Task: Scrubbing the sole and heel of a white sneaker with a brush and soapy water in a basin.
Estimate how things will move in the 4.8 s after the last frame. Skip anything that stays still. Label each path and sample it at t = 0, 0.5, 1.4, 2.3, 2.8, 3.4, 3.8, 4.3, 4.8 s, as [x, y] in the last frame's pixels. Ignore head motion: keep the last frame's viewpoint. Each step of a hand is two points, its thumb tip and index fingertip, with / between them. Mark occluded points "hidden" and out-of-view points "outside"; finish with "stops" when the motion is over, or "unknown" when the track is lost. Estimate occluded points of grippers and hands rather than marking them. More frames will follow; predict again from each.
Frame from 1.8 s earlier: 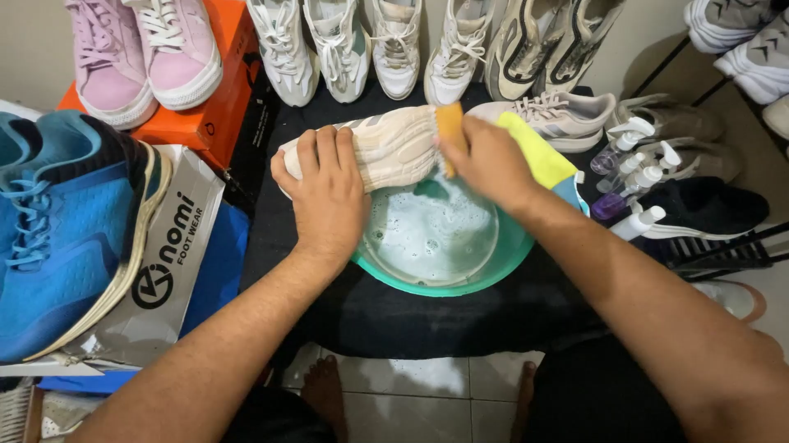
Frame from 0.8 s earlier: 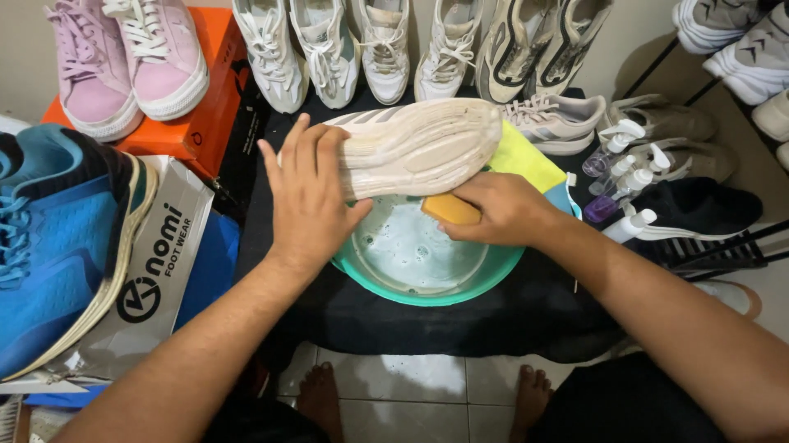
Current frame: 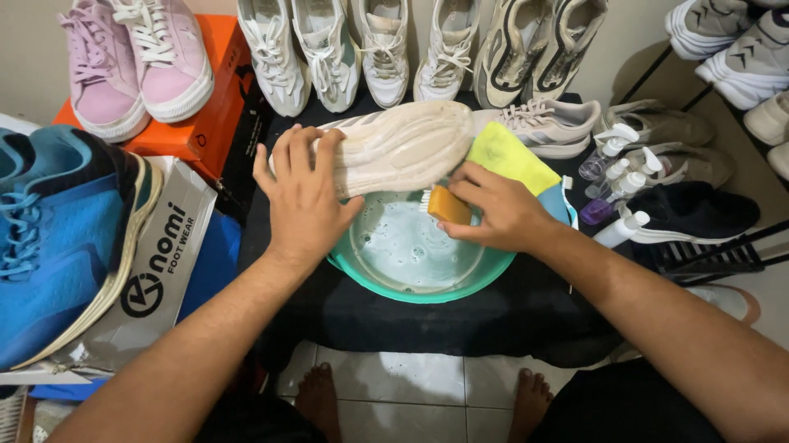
off-white striped sneaker without laces: [376, 149] [355, 150] stops
wooden scrub brush: [448, 207] [429, 233] [431, 212] [438, 188] [459, 163] [577, 252] [528, 265] stops
yellow cloth: [512, 158] [512, 158] [512, 158] [512, 158] [512, 158] [512, 158] [512, 158] [531, 147] [531, 128]
left hand: [352, 203]/[338, 140] [335, 197]/[333, 140] [340, 197]/[335, 138] [338, 197]/[337, 139] [336, 199]/[338, 140] [333, 200]/[337, 142] [333, 199]/[338, 140] [335, 196]/[336, 139] [343, 189]/[334, 133]
right hand: [440, 222]/[449, 197] [434, 253]/[433, 224] [433, 232]/[438, 203] [434, 208]/[452, 184] [451, 182]/[470, 159] [567, 219]/[548, 238] [518, 244]/[512, 245] [583, 131]/[567, 115] [580, 89]/[599, 60]

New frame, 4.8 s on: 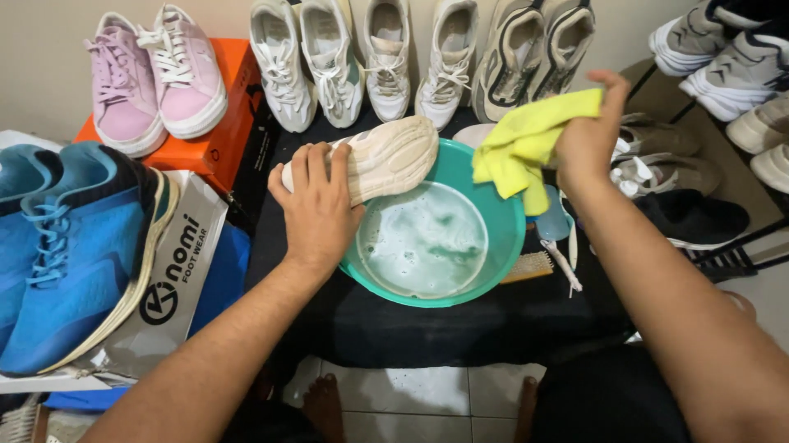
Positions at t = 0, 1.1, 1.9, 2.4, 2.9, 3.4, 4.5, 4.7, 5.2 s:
off-white striped sneaker without laces: [362, 162] [358, 163] [353, 166] [349, 156] [357, 155] [352, 156] [414, 163] [436, 145] [457, 114]
yellow cloth: [528, 141] [415, 119] [413, 133] [372, 166] [450, 119] [387, 161] [494, 200] [503, 195] [515, 185]
left hand: [350, 202]/[342, 148] [354, 213]/[333, 151] [352, 213]/[326, 154] [342, 196]/[319, 156] [356, 207]/[321, 154] [348, 202]/[318, 153] [373, 209]/[367, 137] [371, 196]/[333, 109] [375, 200]/[391, 172]
right hand: [571, 106]/[588, 79] [439, 140]/[409, 102] [456, 153]/[414, 147] [368, 208]/[345, 210] [477, 137]/[450, 109] [386, 204]/[357, 186] [466, 179]/[469, 129] [492, 155]/[495, 117] [526, 142]/[531, 108]

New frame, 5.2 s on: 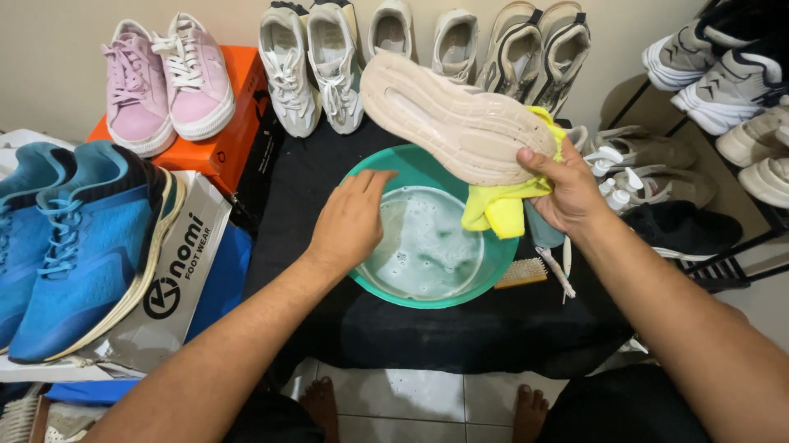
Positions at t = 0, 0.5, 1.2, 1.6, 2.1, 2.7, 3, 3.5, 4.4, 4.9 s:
off-white striped sneaker without laces: [456, 123] [442, 128] [410, 146] [423, 116] [425, 175] [401, 205] [384, 172] [388, 165] [394, 177] [392, 173]
yellow cloth: [508, 191] [497, 193] [478, 172] [487, 138] [493, 238] [514, 211] [524, 162] [441, 160] [469, 143] [449, 152]
left hand: [376, 204]/[392, 177] [393, 210]/[391, 183] [384, 204]/[383, 195] [411, 176]/[405, 157] [396, 213]/[331, 139] [404, 248]/[413, 158] [392, 219]/[394, 139] [412, 195]/[399, 131] [412, 207]/[405, 144] [415, 195]/[404, 135]
right hand: [521, 151]/[527, 119] [505, 160]/[513, 124] [469, 192]/[483, 145] [471, 158]/[491, 113] [508, 194]/[503, 166] [532, 174]/[523, 165] [555, 144]/[536, 136] [425, 187]/[412, 179] [471, 160]/[460, 142] [444, 178]/[439, 159]

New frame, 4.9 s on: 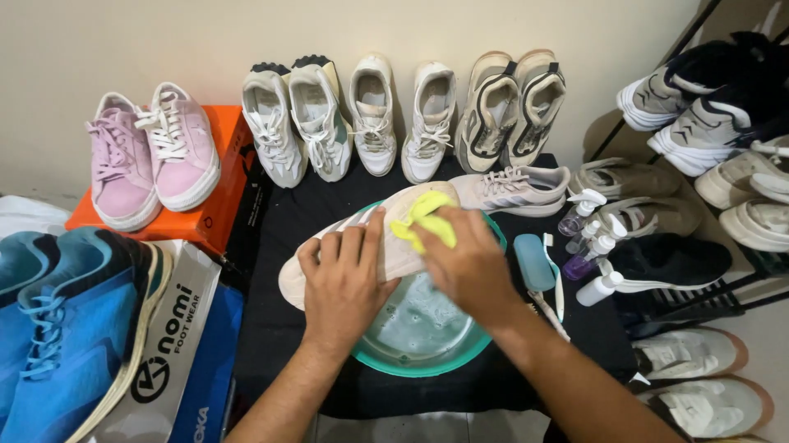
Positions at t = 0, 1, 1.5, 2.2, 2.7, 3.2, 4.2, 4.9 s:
off-white striped sneaker without laces: [370, 246] [381, 245] [379, 245] [374, 250] [371, 253] [373, 252] [373, 240] [369, 226]
yellow cloth: [425, 219] [481, 249] [483, 249] [478, 252] [473, 253] [476, 254] [473, 244] [471, 200]
left hand: [395, 263]/[379, 212] [401, 286]/[375, 215] [405, 288]/[372, 212] [401, 278]/[418, 236] [394, 264]/[416, 233] [397, 282]/[405, 245] [362, 275]/[376, 214] [366, 274]/[351, 209]
right hand: [423, 245]/[416, 227] [466, 231]/[482, 201] [466, 235]/[482, 208] [461, 245]/[481, 213] [461, 247]/[480, 218] [459, 246]/[480, 216] [468, 227]/[480, 207] [476, 217]/[496, 189]

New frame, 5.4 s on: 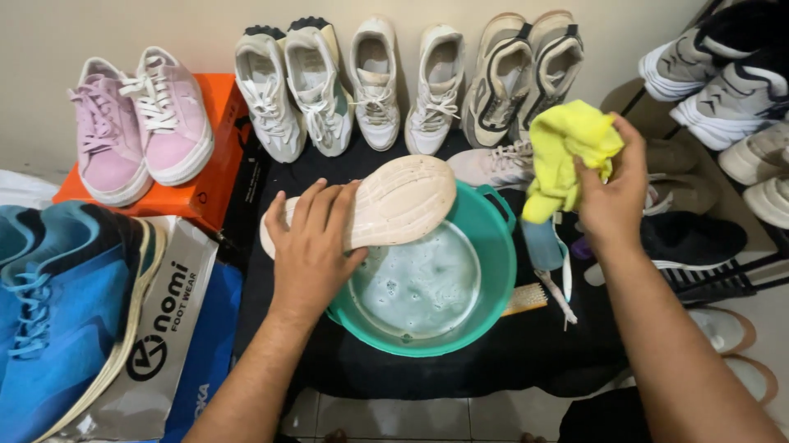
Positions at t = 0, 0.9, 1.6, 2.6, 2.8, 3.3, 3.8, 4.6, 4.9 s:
off-white striped sneaker without laces: [362, 209] [373, 211] [395, 183] [367, 171] [360, 165] [345, 179] [357, 186] [401, 222] [362, 202]
yellow cloth: [568, 154] [520, 240] [520, 240] [520, 240] [520, 240] [520, 240] [518, 243] [449, 171] [389, 191]
left hand: [358, 252]/[353, 185] [373, 250]/[361, 186] [365, 241]/[257, 154] [348, 227]/[295, 167] [376, 235]/[321, 178] [368, 205]/[311, 175] [376, 211]/[327, 180] [425, 238]/[378, 185] [383, 201]/[339, 170]
right hand: [579, 159]/[611, 117] [499, 218]/[504, 162] [492, 195]/[484, 195] [438, 242]/[426, 238] [425, 249]/[411, 236] [452, 218]/[440, 218] [520, 251]/[500, 222] [431, 168]/[456, 120] [404, 234]/[394, 196]

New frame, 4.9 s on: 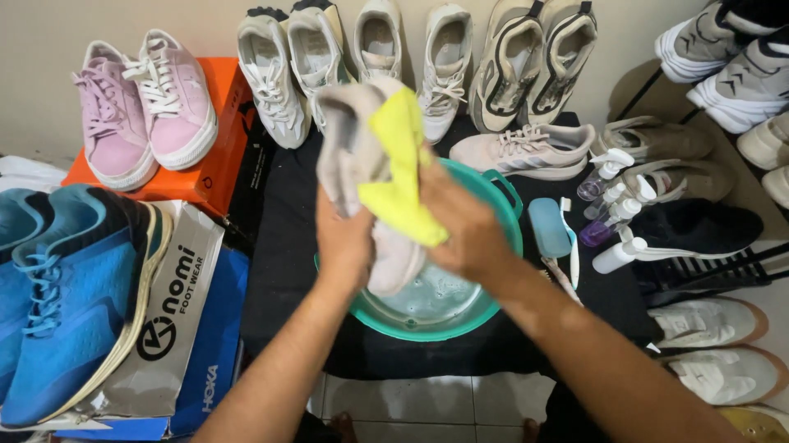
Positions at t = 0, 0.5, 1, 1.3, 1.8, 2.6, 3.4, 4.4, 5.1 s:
off-white striped sneaker without laces: [370, 185] [328, 156] [369, 170] [336, 161] [380, 174] [387, 168] [352, 160] [364, 183] [396, 224]
yellow cloth: [399, 166] [443, 233] [409, 192] [403, 253] [429, 217] [425, 221] [428, 238] [443, 213] [423, 147]
left hand: [391, 184]/[347, 152] [354, 154]/[283, 135] [383, 181]/[328, 153] [349, 162]/[297, 142] [394, 186]/[344, 152] [410, 189]/[362, 149] [349, 162]/[336, 147] [359, 143]/[349, 154] [387, 161]/[397, 185]
right hand: [412, 218]/[403, 179] [453, 246]/[451, 207] [405, 230]/[419, 181] [415, 290]/[408, 228] [437, 209]/[434, 190] [438, 217]/[423, 197] [416, 247]/[432, 186] [452, 174]/[447, 165] [415, 159]/[418, 129]

